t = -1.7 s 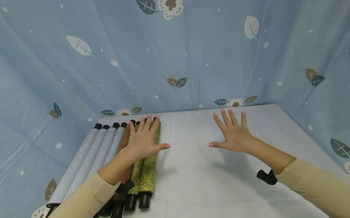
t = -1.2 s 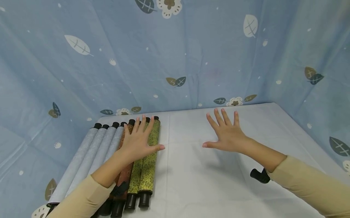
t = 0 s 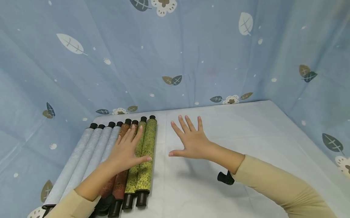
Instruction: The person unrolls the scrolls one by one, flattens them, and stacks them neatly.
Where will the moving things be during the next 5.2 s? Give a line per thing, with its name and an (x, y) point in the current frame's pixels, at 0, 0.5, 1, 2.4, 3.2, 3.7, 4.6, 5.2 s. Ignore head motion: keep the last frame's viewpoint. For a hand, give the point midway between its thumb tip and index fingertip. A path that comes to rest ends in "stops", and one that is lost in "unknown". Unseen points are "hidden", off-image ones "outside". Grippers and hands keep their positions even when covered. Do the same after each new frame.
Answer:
green patterned scroll: (144, 154) (144, 154) (143, 154) (148, 152) (153, 152) (161, 150) (182, 145) (199, 148)
left hand: (145, 143) (142, 147) (139, 148) (145, 149) (150, 150) (158, 148) (180, 140) (195, 143)
right hand: (169, 138) (152, 143) (145, 145) (146, 150) (151, 151) (160, 148) (185, 139) (202, 142)

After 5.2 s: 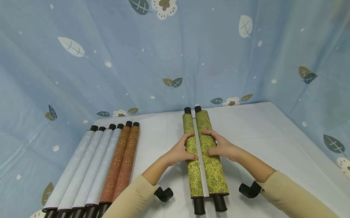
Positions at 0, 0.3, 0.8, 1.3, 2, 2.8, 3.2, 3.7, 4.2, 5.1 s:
green patterned scroll: (200, 150) (206, 151) (219, 145) (227, 142) (222, 142) (220, 145) stops
left hand: (196, 145) (203, 145) (214, 140) (222, 137) (216, 138) (217, 144) (221, 152) (219, 154) (213, 154) (211, 159)
right hand: (203, 143) (210, 144) (223, 140) (230, 136) (225, 137) (220, 139) (221, 146) (226, 153) (230, 161) (240, 159)

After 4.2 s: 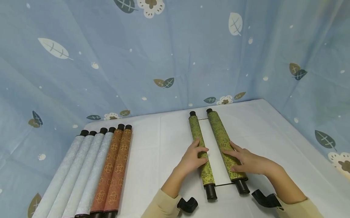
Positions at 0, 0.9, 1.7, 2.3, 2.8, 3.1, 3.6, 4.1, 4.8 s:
left hand: (208, 155) (205, 160) (207, 158) (203, 158) (198, 158) (198, 158) (195, 159) (190, 160) (197, 158)
right hand: (225, 161) (234, 159) (226, 160) (234, 158) (237, 157) (237, 156) (237, 157) (244, 155) (234, 154)

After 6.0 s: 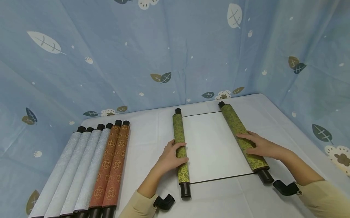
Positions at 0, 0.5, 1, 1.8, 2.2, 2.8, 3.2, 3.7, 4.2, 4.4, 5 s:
left hand: (186, 152) (179, 153) (178, 152) (183, 149) (175, 149) (165, 149) (166, 149) (170, 145) (173, 145) (173, 146) (171, 147)
right hand: (240, 144) (245, 143) (249, 143) (241, 144) (246, 142) (257, 139) (260, 138) (253, 140) (238, 141) (236, 142) (251, 137)

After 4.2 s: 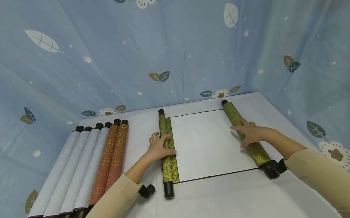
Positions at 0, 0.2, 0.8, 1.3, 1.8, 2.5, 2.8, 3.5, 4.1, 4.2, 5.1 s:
green patterned scroll: (205, 140) (205, 141) (208, 140) (210, 139) (212, 139) (214, 139) (214, 138) (215, 138) stops
left hand: (172, 143) (172, 144) (170, 145) (167, 145) (165, 145) (161, 146) stops
right hand: (235, 138) (234, 139) (248, 135) (255, 132) (255, 137) (261, 131) (263, 130) (266, 129) (272, 129) stops

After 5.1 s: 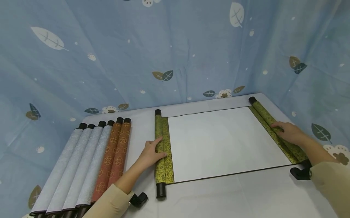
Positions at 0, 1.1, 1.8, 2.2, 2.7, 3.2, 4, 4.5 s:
left hand: (163, 145) (145, 147) (111, 153) (90, 152) (75, 161) (79, 163) (94, 163) (106, 165)
right hand: (276, 131) (247, 127) (225, 128) (209, 130) (181, 136) (157, 146) (130, 162) (120, 160)

